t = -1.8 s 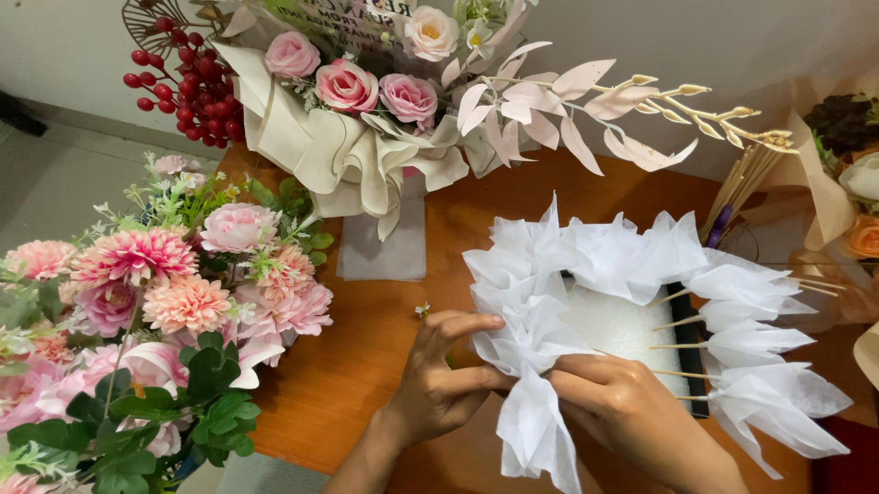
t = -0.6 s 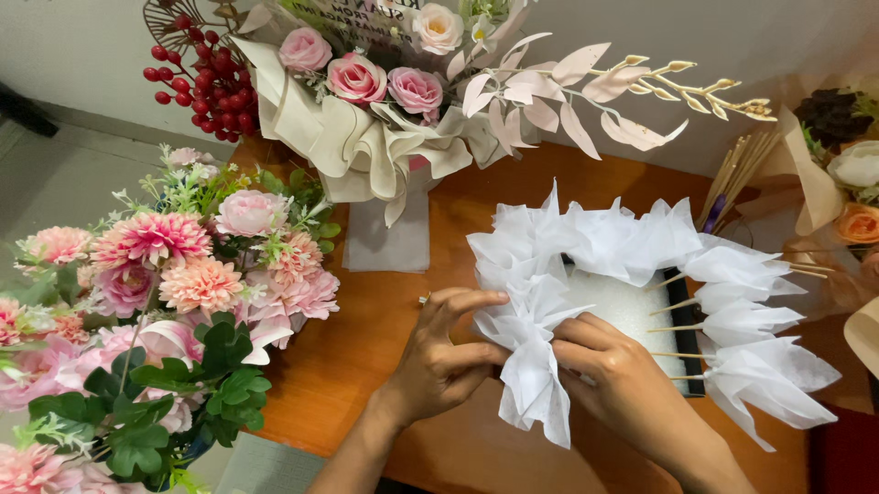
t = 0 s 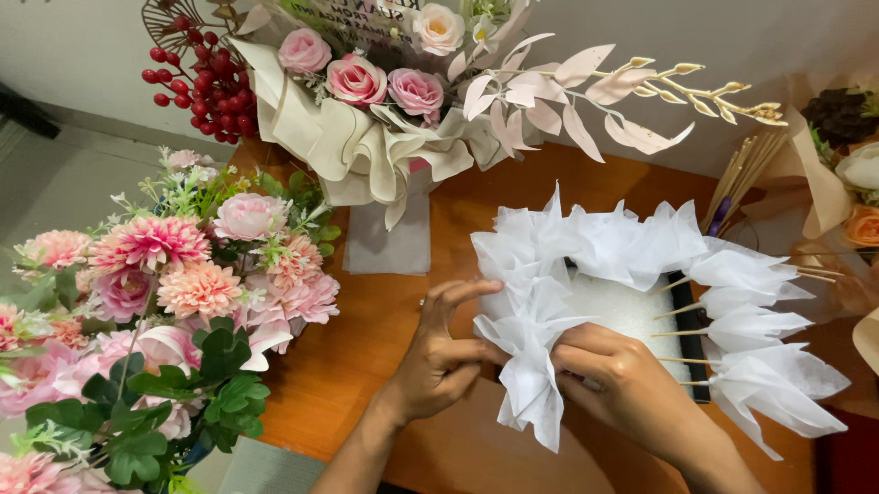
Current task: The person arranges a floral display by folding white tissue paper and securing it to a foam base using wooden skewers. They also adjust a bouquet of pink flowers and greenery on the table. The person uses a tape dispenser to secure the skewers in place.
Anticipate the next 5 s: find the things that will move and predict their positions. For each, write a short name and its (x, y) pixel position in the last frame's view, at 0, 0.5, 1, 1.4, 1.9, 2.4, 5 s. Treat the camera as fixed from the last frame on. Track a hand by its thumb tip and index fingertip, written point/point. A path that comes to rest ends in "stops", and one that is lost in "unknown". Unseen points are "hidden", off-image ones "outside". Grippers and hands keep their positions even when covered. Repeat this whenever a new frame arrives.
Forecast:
black box with white foam base: (621, 318) (621, 318) (621, 318) (621, 318) (621, 318) (620, 333) (564, 342)
left hand: (475, 352)/(505, 369) (510, 372)/(513, 369) (527, 401)/(507, 390) (504, 386)/(498, 396) (514, 392)/(488, 403) (508, 408)/(471, 334) (412, 276)/(430, 252)
right hand: (551, 371)/(559, 380) (554, 378)/(560, 378) (557, 374)/(565, 377) (585, 372)/(576, 370) (568, 381)/(573, 384) (694, 476)/(658, 455) (720, 401)/(723, 375)

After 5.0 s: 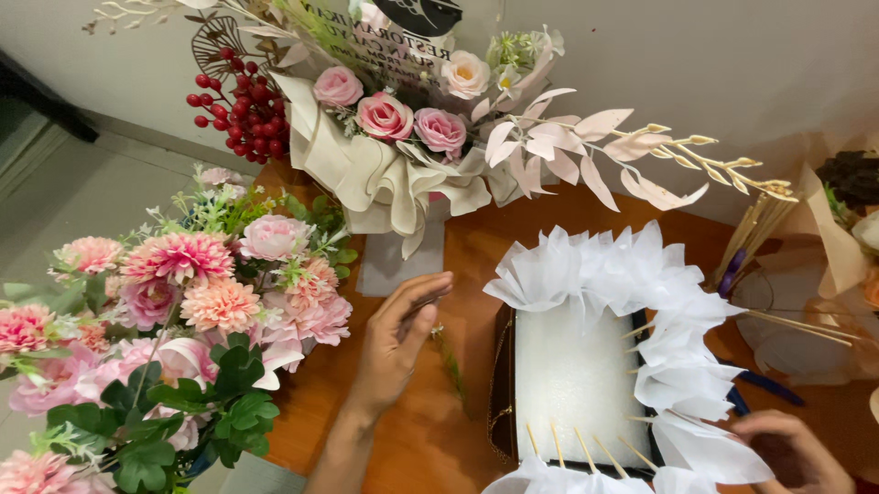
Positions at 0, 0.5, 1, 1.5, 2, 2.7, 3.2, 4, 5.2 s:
black box with white foam base: (577, 381) (593, 370) stops
white tissue flower on skewer: hidden outside outside outside outside outside outside (45, 493) outside
pink pompom flower stem: (34, 475) (34, 475) (34, 475) (34, 475) (34, 475) (34, 475) (34, 475) (19, 433) (38, 454)
left hand: (433, 307)/(451, 283) (189, 435)/(191, 396) outside outside outside outside outside outside (29, 488)/(35, 446)

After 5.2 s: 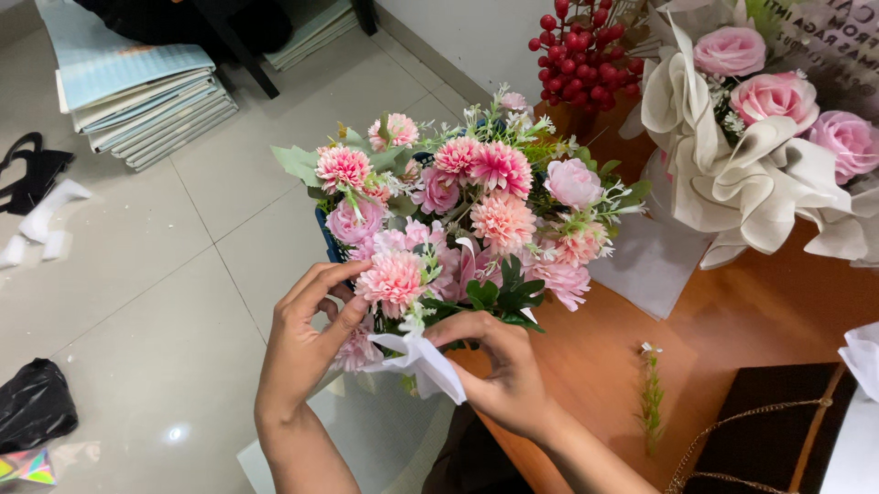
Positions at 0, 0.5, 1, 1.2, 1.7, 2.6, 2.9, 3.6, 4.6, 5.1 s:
white tissue flower on skewer: (420, 362) (636, 366) (785, 436) (811, 443) (785, 422) (795, 474) (823, 439) (802, 427) (713, 443) (706, 410)
pink pompom flower stem: (390, 280) (426, 362) stops
left hand: (364, 299)/(370, 269) (339, 295)/(346, 253) (660, 440)/(674, 415) (714, 452)/(709, 431) (693, 418)/(710, 410) (756, 458)/(763, 439) (758, 440)/(756, 428) (745, 446)/(733, 435) (723, 445)/(690, 417) (721, 431)/(697, 392)
right hand: (434, 363)/(435, 344) (618, 361)/(651, 336) (784, 444)/(797, 404) (791, 444)/(820, 419) (751, 446)/(808, 403) (754, 440)/(766, 449) (748, 462)/outside outside/(813, 487) (690, 456)/(716, 427) (678, 440)/(717, 440)

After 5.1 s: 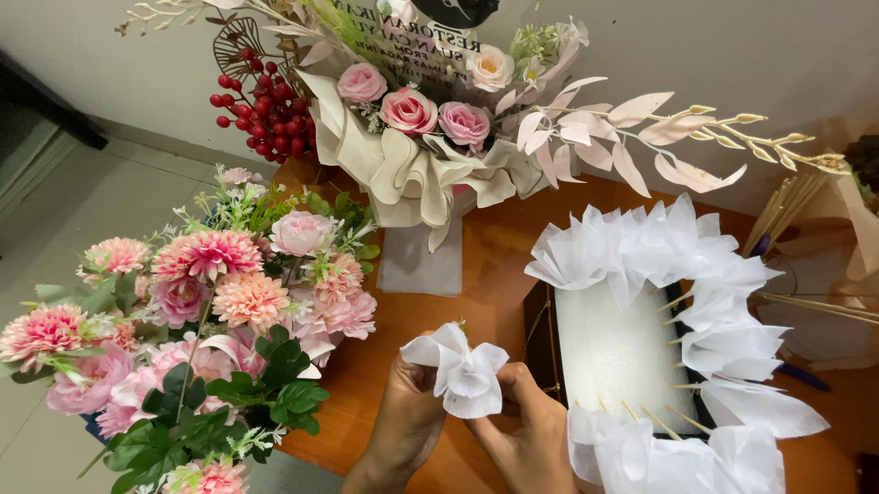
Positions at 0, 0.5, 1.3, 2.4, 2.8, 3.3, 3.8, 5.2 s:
black box with white foam base: (618, 354) (618, 354) (618, 354) (615, 372) (606, 367) (602, 368) stops
white tissue flower on skewer: (460, 370) (458, 353) (612, 298) (572, 314) (570, 316) (558, 322) (560, 327) (567, 324)
left hand: (471, 382)/(452, 359) (460, 358)/(450, 339) (539, 314)/(530, 281) (559, 325)/(551, 267) (551, 316)/(554, 266) (542, 311)/(548, 263) (527, 284)/(543, 267) (507, 271)/(537, 266)
right hand: (462, 405)/(482, 387) (469, 402)/(468, 396) (618, 334)/(609, 317) (627, 327)/(610, 326) (619, 327)/(610, 325) (589, 316)/(589, 316) (606, 319)/(596, 321) (608, 333)/(580, 311)

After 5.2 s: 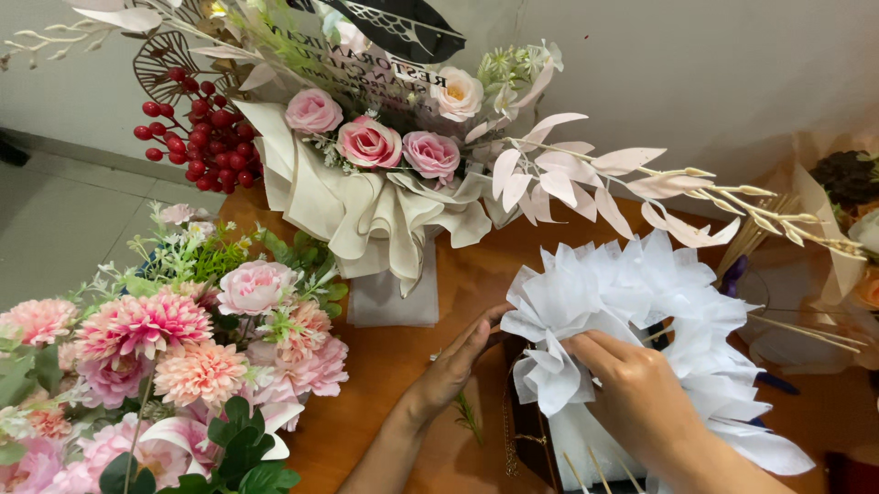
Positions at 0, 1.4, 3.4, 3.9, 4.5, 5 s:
black box with white foam base: (588, 425) (614, 445) (657, 375) (646, 375) stops
white tissue flower on skewer: (552, 370) (593, 400) stops
left hand: (487, 321)/(518, 306) (513, 369)/(509, 317) (506, 400)/(509, 385) (383, 378)/(391, 353) (368, 441)/(386, 421) (371, 440)/(388, 418)
right hand: (594, 376)/(565, 357) (622, 411)/(612, 348) outside outside (413, 335)/(413, 332) (415, 327)/(415, 311)

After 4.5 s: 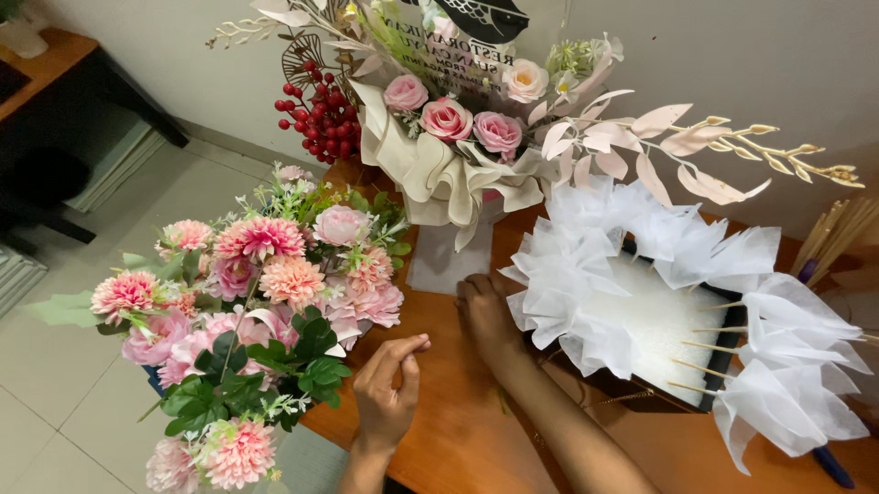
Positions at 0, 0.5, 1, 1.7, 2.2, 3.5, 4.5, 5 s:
square white tissue sheet: (448, 258) (448, 258) (450, 269) (514, 383) (563, 432) (607, 440) (578, 435) (586, 444)
left hand: (407, 352)/(425, 341) (410, 353)/(427, 342) (398, 357)/(416, 346) (502, 381)/(503, 383) (548, 426)/(545, 405) (550, 386)/(563, 400) (550, 442)/(564, 435) unknown
right hand: (461, 302)/(461, 299) (463, 296)/(465, 281) (465, 286)/(464, 284) (555, 414)/(581, 413) (620, 445)/(645, 407) (657, 457)/(648, 447) (621, 431)/(618, 429) (619, 463)/(698, 408)

